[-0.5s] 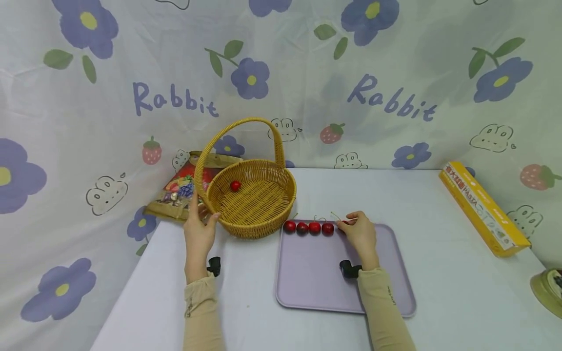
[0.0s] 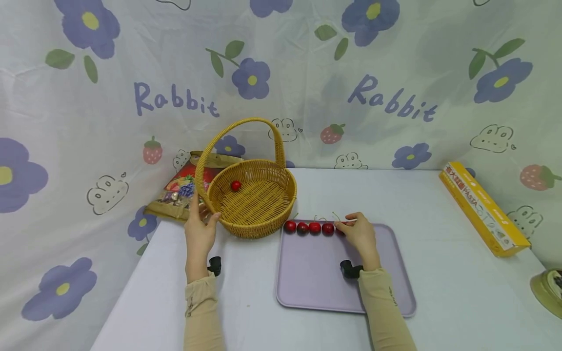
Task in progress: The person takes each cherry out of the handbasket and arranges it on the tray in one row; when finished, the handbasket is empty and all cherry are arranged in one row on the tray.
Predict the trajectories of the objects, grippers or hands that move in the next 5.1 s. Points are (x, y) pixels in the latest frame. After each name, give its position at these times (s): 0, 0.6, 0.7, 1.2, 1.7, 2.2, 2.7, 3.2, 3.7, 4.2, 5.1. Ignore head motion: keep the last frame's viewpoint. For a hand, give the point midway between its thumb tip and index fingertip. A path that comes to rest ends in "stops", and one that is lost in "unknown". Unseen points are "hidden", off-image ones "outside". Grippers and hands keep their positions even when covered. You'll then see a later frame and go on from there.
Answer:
right hand: (338, 222) (340, 221) (339, 221) (337, 222) (347, 216) (328, 188) (287, 163) (252, 160) (224, 176) (221, 189) (221, 195)

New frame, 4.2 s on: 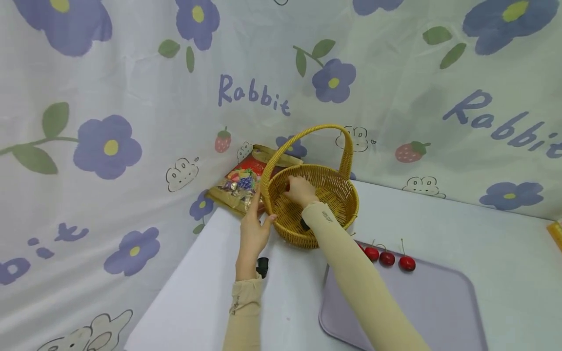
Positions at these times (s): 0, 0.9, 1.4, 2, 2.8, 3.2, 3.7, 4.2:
red cherry: (288, 186) (292, 184) (294, 183) (337, 177) (425, 219) (437, 247) (433, 263) (429, 264)
right hand: (279, 189) (279, 195) (284, 187) (326, 177) (419, 218) (430, 245) (426, 260) (423, 260)

